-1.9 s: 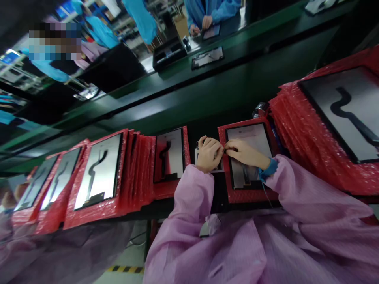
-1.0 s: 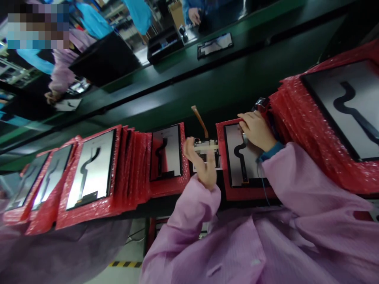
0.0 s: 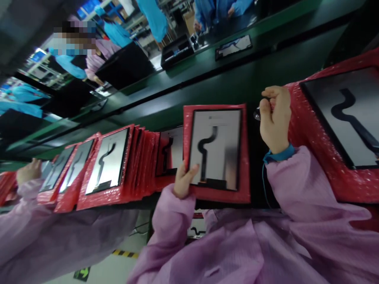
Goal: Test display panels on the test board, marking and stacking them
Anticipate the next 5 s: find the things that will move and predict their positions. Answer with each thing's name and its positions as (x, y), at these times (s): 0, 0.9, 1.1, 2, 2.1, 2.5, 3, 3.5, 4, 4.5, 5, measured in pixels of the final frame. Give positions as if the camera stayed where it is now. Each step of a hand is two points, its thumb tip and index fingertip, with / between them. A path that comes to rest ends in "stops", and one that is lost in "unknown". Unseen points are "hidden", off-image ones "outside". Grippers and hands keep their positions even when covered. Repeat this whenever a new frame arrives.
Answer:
display panel on red bubble sleeve: (215, 149) (171, 156) stops
display panel on red bubble sleeve: (349, 116) (349, 116) (349, 116) (281, 158) (262, 157) (254, 156) (251, 154) stops
orange flex cable: (209, 127) (209, 127) (209, 127) (209, 127) (209, 127) (209, 127) (209, 127) (210, 124) (200, 122) (211, 138) (217, 146)
left hand: (199, 164)/(196, 159) (164, 174)/(161, 169) (201, 170)/(202, 165) (267, 180)/(259, 171) (249, 178)/(244, 171) (230, 164)/(236, 165) (214, 165)/(215, 161) (210, 130)/(205, 119) (204, 123)/(210, 124) (214, 136)/(218, 142) (220, 142)/(221, 149)
right hand: (265, 98)/(260, 92) (263, 158)/(260, 138) (325, 177)/(357, 158) (313, 211)/(310, 201) (303, 197)/(304, 180) (280, 176)/(281, 163) (273, 176)/(279, 165) (237, 161)/(239, 134) (233, 162)/(233, 137) (231, 137)/(226, 150) (229, 146)/(234, 157)

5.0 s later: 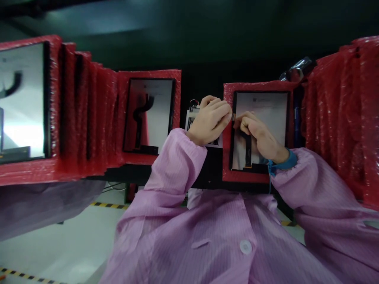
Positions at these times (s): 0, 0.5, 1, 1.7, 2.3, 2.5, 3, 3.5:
display panel on red bubble sleeve: (261, 132) (261, 132) (261, 132) (261, 132) (261, 132) (261, 132) (264, 134) (220, 134)
orange flex cable: (231, 117) (232, 120) (234, 120) (231, 117) (225, 110) (226, 107) (226, 107) hidden
left hand: (234, 112)/(228, 122) (236, 118)/(229, 128) (237, 120)/(229, 129) (234, 114)/(230, 115) (216, 142)/(218, 130) (220, 146)/(220, 134) (239, 166)/(243, 153) (202, 117)/(216, 96)
right hand: (251, 121)/(245, 136) (239, 124)/(240, 131) (238, 125)/(239, 132) (235, 126)/(237, 131) (240, 122)/(236, 121) (258, 130)/(256, 121) (295, 152)/(297, 140) (239, 166)/(238, 136)

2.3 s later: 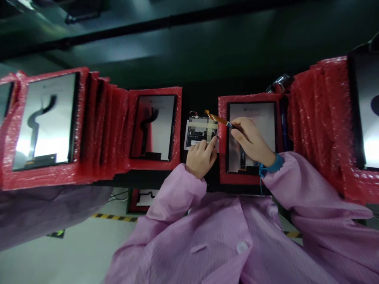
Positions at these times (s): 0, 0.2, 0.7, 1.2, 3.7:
display panel on red bubble sleeve: (252, 138) (252, 138) (255, 139) (214, 138) (223, 124)
left hand: (213, 147)/(215, 136) (216, 150)/(216, 140) (234, 169)/(237, 157) (196, 125)/(208, 108) (185, 131)/(207, 124)
right hand: (232, 128)/(229, 127) (247, 135)/(247, 127) (281, 153)/(285, 143) (229, 164)/(229, 140) (215, 150)/(214, 134)

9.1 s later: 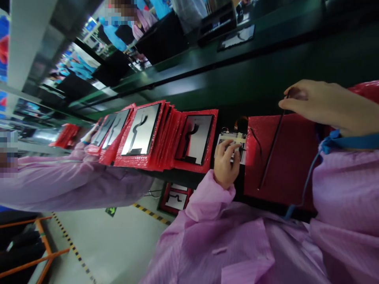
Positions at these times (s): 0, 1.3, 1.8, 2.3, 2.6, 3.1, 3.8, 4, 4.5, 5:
display panel on red bubble sleeve: (274, 146) hidden (284, 153) (281, 155) (281, 155) (281, 155) (281, 155) (281, 155) (275, 156) (290, 146)
orange flex cable: (239, 121) (239, 121) (239, 121) (248, 136) (250, 143) (250, 143) (241, 116) stops
left hand: (240, 150)/(242, 145) (251, 172)/(253, 155) (247, 170)/(255, 157) (247, 139)/(250, 135) (250, 140)/(248, 146) (250, 141)/(249, 148) (226, 130)/(231, 124) (235, 139)/(229, 124) (262, 164)/(278, 150) (269, 168)/(256, 148)

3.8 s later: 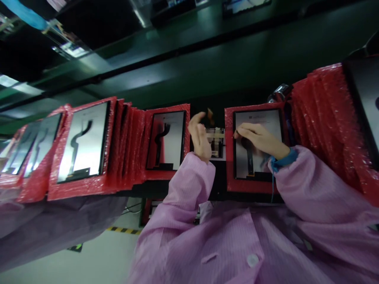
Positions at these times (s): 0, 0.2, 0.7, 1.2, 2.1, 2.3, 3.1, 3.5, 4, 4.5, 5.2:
display panel on red bubble sleeve: (259, 144) (259, 144) (253, 147) (265, 136) (167, 140) stops
display panel on red bubble sleeve: (366, 109) (366, 109) (366, 109) (366, 109) (366, 109) (366, 109) (366, 109) outside (324, 135) (260, 148) (256, 144)
left hand: (201, 127)/(205, 119) (212, 136)/(204, 120) (243, 157)/(257, 141) (251, 161)/(235, 142) (148, 157)/(141, 149) (152, 159)/(142, 151) (257, 172)/(262, 162) (371, 189)/(351, 164) (319, 178)/(296, 159) (257, 170)/(248, 162) (244, 166)/(235, 147)
right hand: (237, 129)/(235, 138) (249, 116)/(245, 122) (254, 104)/(249, 110) (294, 82)/(280, 88) (274, 103)/(285, 78) (274, 103)/(282, 81) (322, 174)/(355, 158) outside (361, 230)/(367, 216) (289, 186)/(299, 169) (295, 161)/(294, 150)

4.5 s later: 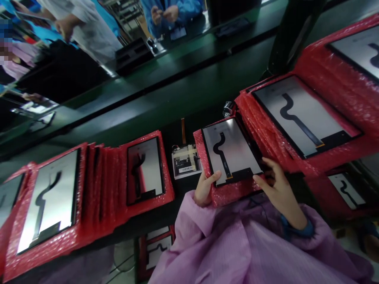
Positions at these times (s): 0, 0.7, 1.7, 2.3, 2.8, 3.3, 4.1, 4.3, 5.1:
blue marker pen: hidden (246, 138) (277, 185) (255, 170) (260, 172) (294, 165) outside (344, 187) (260, 199)
blue pen cap: hidden hidden (239, 201) (210, 181) (210, 180) (209, 182) (204, 189) (226, 200) (233, 207)
left hand: (223, 170)/(220, 167) (219, 171)/(208, 157) (234, 204)/(229, 217) (212, 180)/(213, 183) (212, 180)/(213, 184) (211, 180)/(211, 184) (204, 189)/(209, 193) (224, 201)/(231, 196) (228, 209)/(242, 214)
right hand: (254, 176)/(260, 160) (253, 155)/(251, 146) (269, 182)/(263, 187) (238, 164)/(244, 173) (243, 166)/(248, 175) unknown

